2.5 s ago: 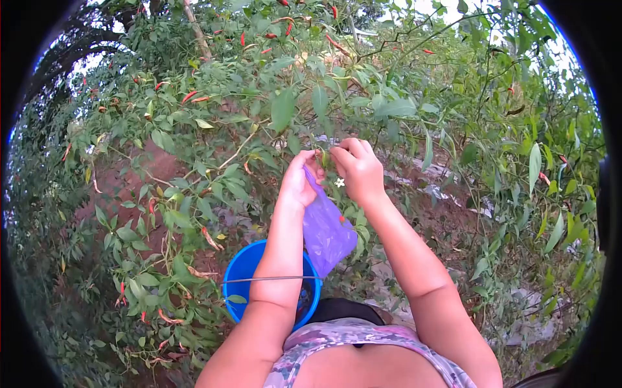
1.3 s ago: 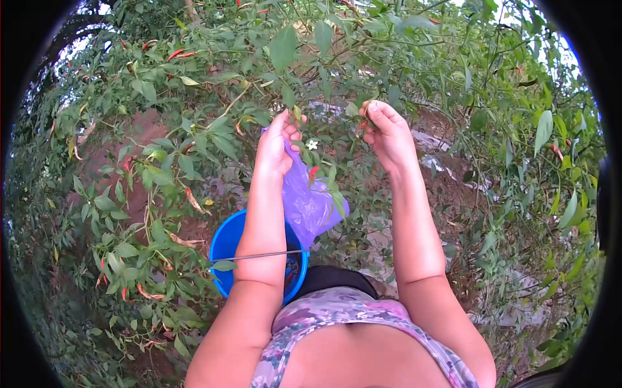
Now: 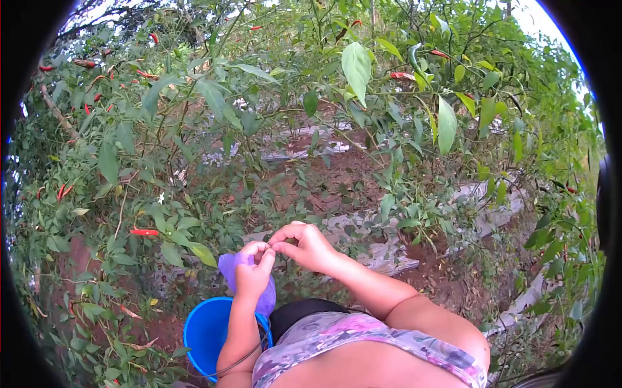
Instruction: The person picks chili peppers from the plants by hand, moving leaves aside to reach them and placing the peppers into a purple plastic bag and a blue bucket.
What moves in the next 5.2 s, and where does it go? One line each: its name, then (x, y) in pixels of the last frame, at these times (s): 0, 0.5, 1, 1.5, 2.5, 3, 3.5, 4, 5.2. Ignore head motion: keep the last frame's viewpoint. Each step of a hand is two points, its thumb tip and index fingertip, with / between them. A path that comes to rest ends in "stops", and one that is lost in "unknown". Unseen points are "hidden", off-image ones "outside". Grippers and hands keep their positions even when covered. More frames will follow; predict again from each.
purple plastic bag: (243, 279) (249, 272) (259, 237) (309, 239) (263, 242) (263, 253) (268, 236) (302, 251) (250, 318)
blue bucket: (224, 337) (225, 332) (227, 322) (245, 315) (240, 322) (234, 324) (239, 321) (243, 315) (244, 387)
leafy chili branch: (92, 330) (92, 330) (92, 330) (92, 330) (92, 330) (92, 330) (92, 330) (92, 330) (125, 366)
left hand: (273, 252)/(270, 253) (277, 248)/(276, 246) (313, 213)/(309, 215) (348, 189)/(343, 192) (301, 206)/(303, 211) (295, 209)/(295, 215) (314, 184)/(315, 183) (333, 208)/(336, 207) (216, 288)/(218, 286)
right hand: (278, 247)/(276, 243) (329, 214)/(325, 196) (390, 99)/(387, 85) (421, 83)/(428, 79) (451, 24)/(444, 16) (351, 51)/(355, 43) (362, 94)/(371, 83) (417, 46)/(415, 39) (123, 308)/(124, 306)

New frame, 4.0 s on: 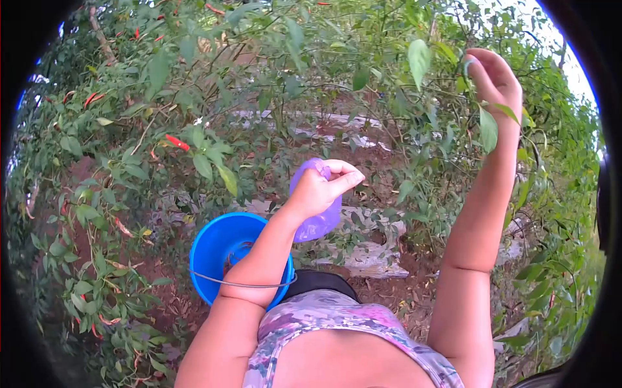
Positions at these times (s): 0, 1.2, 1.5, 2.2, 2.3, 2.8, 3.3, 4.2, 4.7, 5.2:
purple plastic bag: (317, 211) (241, 269) (204, 283) (176, 303) (187, 302) (191, 285) (223, 294) (244, 321) (245, 313) (244, 321)
blue bucket: (239, 260) (214, 339) (198, 356) (173, 358) (176, 356) (177, 347) (223, 356) (222, 375) stops
leafy chili branch: (92, 238) (100, 286) (87, 292) (112, 294) (126, 294) (131, 291) (172, 291) (168, 338) (172, 324) (183, 329)
withered orange chili pepper: (122, 227) (122, 227) (122, 227) (173, 292) (202, 280) (220, 274) hidden hidden hidden hidden
left hand: (358, 178)/(359, 179) (218, 230)/(220, 228) (172, 252)/(176, 251) (119, 249)/(133, 235) (127, 243)/(134, 236) (138, 236)/(145, 237) (162, 237)/(162, 231) (188, 275)/(201, 269) (199, 264)/(206, 254) (216, 266)/(215, 259)
right hand: (470, 58)/(469, 53) (119, 222)/(121, 221) (106, 209)/(106, 217) (150, 206)/(146, 211) (155, 202)/(152, 208) (183, 203)/(174, 199) (221, 269)/(215, 265) (219, 267)/(219, 271) (223, 261)/(224, 256) (235, 264)/(228, 260)

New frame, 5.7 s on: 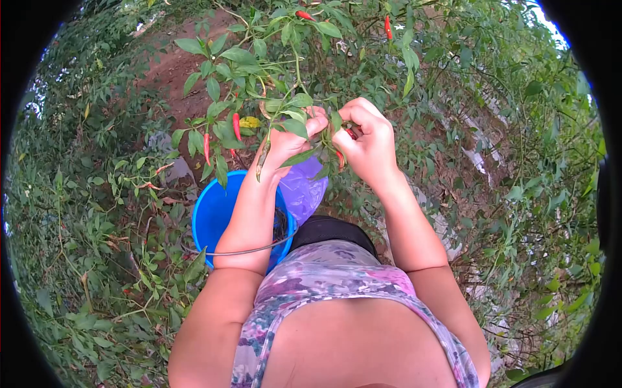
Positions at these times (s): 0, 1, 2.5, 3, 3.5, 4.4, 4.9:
purple plastic bag: (303, 188) (311, 188) (327, 199) (317, 188) (320, 193) (301, 175) (306, 179)
blue bucket: (241, 221) (248, 227) (255, 232) (253, 229) (250, 226) (239, 225) (241, 224)
leafy chili branch: (274, 107) (272, 101) (284, 96) (287, 92) (284, 95) (218, 96) (241, 93)
handful of chili peppers: (352, 131) hidden hidden (372, 152) (381, 154) hidden hidden
left hand: (320, 115)/(322, 108) (312, 109)/(320, 118) (291, 97)/(307, 99) (336, 130)/(335, 118) (351, 124)/(344, 113) (351, 125)/(339, 111) (359, 134)/(346, 118)
right hand: (339, 126)/(346, 120) (377, 151)/(369, 147) (347, 164)/(351, 154) (351, 154)/(353, 151) (364, 142)/(371, 144) (242, 62)/(238, 55) (263, 84)/(272, 74)

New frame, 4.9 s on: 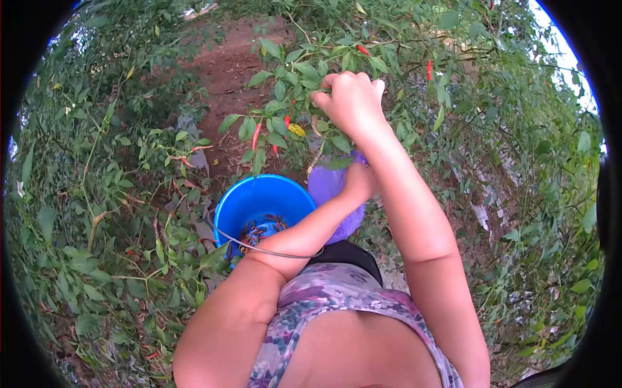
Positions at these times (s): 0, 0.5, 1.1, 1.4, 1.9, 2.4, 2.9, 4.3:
purple plastic bag: (335, 194) (333, 209) (328, 197) (335, 196) (338, 198) (339, 200) (341, 206) (330, 206)
leafy chili branch: (301, 102) (318, 110) (333, 108) (337, 109) (341, 112) (343, 121) (354, 120) (339, 123)
left hand: (391, 165)/(382, 149) (376, 175)/(375, 160) (313, 114)/(324, 115) (316, 105)/(331, 109) (323, 112)/(336, 112) (331, 111)/(338, 113) (343, 116)/(351, 122) (329, 131)/(334, 132)
right hand: (323, 99)/(332, 94) (336, 99)/(337, 104) (355, 107)/(357, 118) (356, 112)/(348, 116) (377, 102)/(375, 86) (449, 190)/(443, 184) (367, 159)/(372, 146) (428, 150)/(420, 146)

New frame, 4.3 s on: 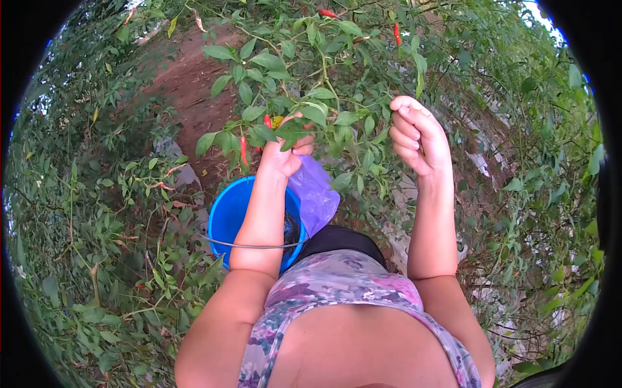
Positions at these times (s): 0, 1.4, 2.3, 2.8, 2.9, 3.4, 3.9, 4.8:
purple plastic bag: (313, 194) (312, 189) (312, 193) (308, 195) (306, 193) (307, 193) (291, 169) (299, 185)
leafy chili branch: (301, 107) (319, 112) (300, 100) (307, 103) (306, 99) (304, 96) (292, 95) (305, 95)
left hand: (292, 118)/(298, 117) (287, 122)/(293, 122) (294, 122)/(303, 125) (293, 121)/(302, 119) (293, 122)/(300, 120) (284, 109)/(293, 113) (276, 108)/(286, 111) (295, 118)/(299, 121)
right hand: (399, 112)/(388, 109) (371, 100)/(365, 99) (374, 95)/(367, 95) (368, 89)/(362, 94) (361, 111)/(353, 119) (325, 160)/(317, 171) (267, 204)/(263, 203) (347, 113)/(351, 97)

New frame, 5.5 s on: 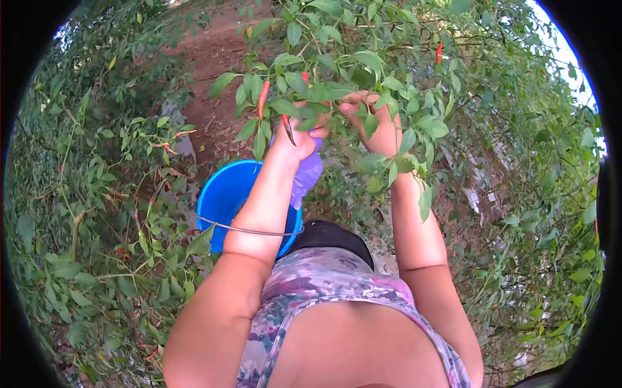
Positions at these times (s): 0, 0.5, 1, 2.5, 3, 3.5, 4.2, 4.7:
purple plastic bag: (307, 173) (309, 176) (308, 179) (307, 172) (307, 170) (305, 176) (307, 177) (329, 179)
blue bucket: (248, 210) (251, 210) (254, 210) (253, 207) (255, 207) (253, 211) (256, 212) (260, 203)
leafy chili branch: (335, 82) (345, 94) (326, 90) (333, 95) (333, 93) (323, 88) (320, 88) (314, 95)
left hand: (309, 96)/(319, 97) (307, 100)/(326, 98) (311, 101)/(318, 103) (332, 111)/(334, 106) (322, 110)/(322, 108) (302, 105)/(311, 106) (303, 106)/(310, 106) (301, 103)/(317, 101)
right hand: (344, 109)/(347, 101) (352, 120)/(350, 113) (331, 122)/(327, 115) (338, 123)/(339, 114) (392, 65)/(388, 64) (372, 61)/(366, 58) (375, 80)/(371, 79) (356, 111)/(352, 98)

